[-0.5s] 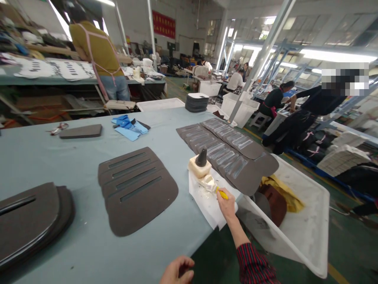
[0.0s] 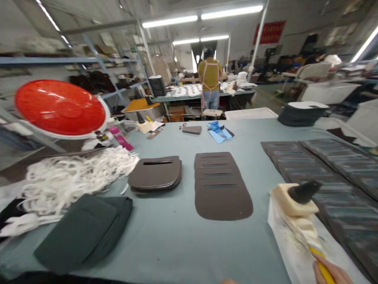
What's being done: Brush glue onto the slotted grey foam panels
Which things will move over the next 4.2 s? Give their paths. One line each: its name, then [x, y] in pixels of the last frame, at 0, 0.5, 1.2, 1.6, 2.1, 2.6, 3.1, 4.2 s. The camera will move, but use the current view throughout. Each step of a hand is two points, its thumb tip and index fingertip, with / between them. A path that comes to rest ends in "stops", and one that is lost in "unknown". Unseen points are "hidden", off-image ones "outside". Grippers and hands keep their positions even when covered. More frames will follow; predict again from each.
yellow-handled glue brush: [263, 227] [202, 196] [119, 167] [137, 152] [171, 149] [161, 152] [176, 174] [164, 171]

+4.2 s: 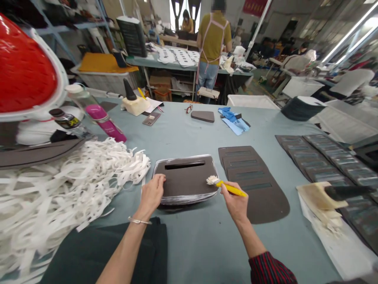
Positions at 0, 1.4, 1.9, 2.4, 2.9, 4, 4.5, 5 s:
yellow-handled glue brush: [225, 186] [187, 190] [238, 194] [238, 181] [231, 180] [307, 241] [315, 210] [295, 202]
slotted grey foam panel: [185, 178] [185, 178] [185, 178] [185, 178] [185, 180] [236, 228] [264, 215] [210, 150]
left hand: [163, 178]/[166, 178] [153, 177]/[158, 175] [163, 182]/[166, 179] [206, 178]/[209, 176] [218, 172]/[213, 175] [223, 237]/[217, 222] [255, 220]/[250, 222] [303, 229]/[289, 224]
right hand: [224, 185]/[224, 183] [185, 189]/[185, 188] [234, 193]/[233, 193] [236, 181]/[234, 180] [226, 179]/[221, 179] [286, 232]/[290, 233] [299, 210]/[300, 210] [284, 207]/[283, 208]

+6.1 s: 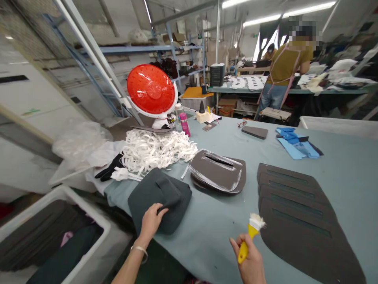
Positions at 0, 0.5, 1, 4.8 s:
yellow-handled glue brush: [250, 235] [241, 234] [282, 259] outside
slotted grey foam panel: [217, 170] [217, 170] [217, 170] outside
dark green fabric piece: [155, 197] [204, 232] [228, 248] [330, 252]
left hand: [165, 208]/[163, 208] [215, 234]/[216, 230] [214, 237]/[206, 231] [281, 268]/[266, 252]
right hand: [231, 241]/[239, 247] [228, 243]/[230, 240] [274, 273]/[269, 261] outside

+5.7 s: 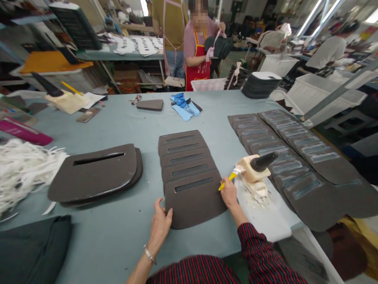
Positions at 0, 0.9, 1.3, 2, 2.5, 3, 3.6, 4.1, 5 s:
yellow-handled glue brush: [230, 177] [230, 178] [230, 178] [230, 178] [230, 178] [229, 177] [235, 186] [183, 206] [172, 209]
dark green fabric piece: [30, 252] [30, 252] [30, 252] [30, 252] [30, 252] [30, 252] [30, 252] outside [110, 277]
left hand: [171, 208]/[163, 199] [171, 208]/[169, 198] [171, 207]/[169, 198] [171, 208]/[169, 198] [171, 208]/[169, 198] [171, 208]/[169, 197] [75, 237]/[83, 235] [69, 262]/[63, 268] outside
right hand: [223, 183]/[223, 183] [225, 184]/[223, 182] [225, 185]/[223, 182] [225, 184]/[223, 182] [225, 184]/[223, 182] [223, 183]/[222, 182] [220, 191]/[225, 190] [169, 223]/[174, 222] [158, 231]/[162, 223]

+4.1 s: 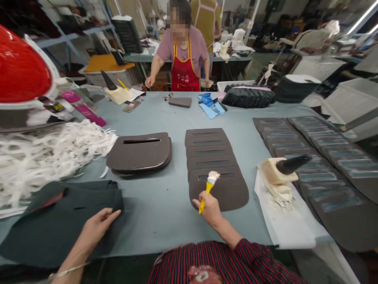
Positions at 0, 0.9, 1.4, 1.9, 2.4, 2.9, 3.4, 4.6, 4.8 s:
yellow-handled glue brush: [208, 190] [197, 192] [196, 193] [190, 197] [190, 197] [255, 195] [253, 189] [103, 133] [112, 130]
dark green fabric piece: [68, 217] [166, 222] [165, 220] [163, 219] [167, 220] [220, 208] [220, 206] [197, 193] [197, 193]
dark green fabric piece with red-brown back: hidden [60, 225] [59, 217] [46, 195] stops
left hand: [122, 212]/[116, 216] [106, 229]/[97, 222] [62, 219]/[65, 219] unknown
right hand: [195, 202]/[199, 202] [184, 208]/[187, 201] [182, 208]/[186, 201] [178, 212]/[181, 206] [188, 207]/[186, 203] [250, 201]/[246, 196] [250, 197]/[246, 192] [99, 133]/[102, 135] [111, 126]/[116, 129]

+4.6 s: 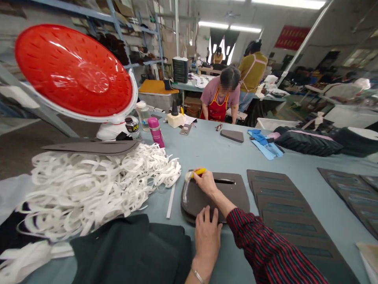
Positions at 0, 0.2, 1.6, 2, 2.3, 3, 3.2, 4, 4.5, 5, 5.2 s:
yellow-handled glue brush: [196, 174] [199, 168] [278, 220] [209, 218] [276, 232] [246, 188] [239, 183] [262, 198] [264, 205] [349, 273] outside
slotted grey foam panel: [214, 196] [214, 196] [214, 196] [214, 196] [214, 196] [214, 196] [214, 196] [212, 197] [214, 197] [266, 248] outside
left hand: [217, 224]/[217, 210] [216, 222]/[217, 209] [218, 218]/[217, 208] [188, 193]/[192, 189] [190, 196]/[193, 191] [213, 206]/[211, 196] [213, 206]/[211, 196] [230, 203]/[230, 197] [245, 195]/[238, 195] outside/[287, 241] outside/[301, 274]
right hand: [194, 174]/[193, 175] [201, 165]/[201, 167] [269, 214]/[268, 221] [209, 219]/[208, 218] [271, 231]/[272, 229] [241, 185]/[239, 186] [239, 182]/[236, 182] [260, 195]/[255, 195] [258, 202]/[254, 204] [357, 278]/[346, 276] outside

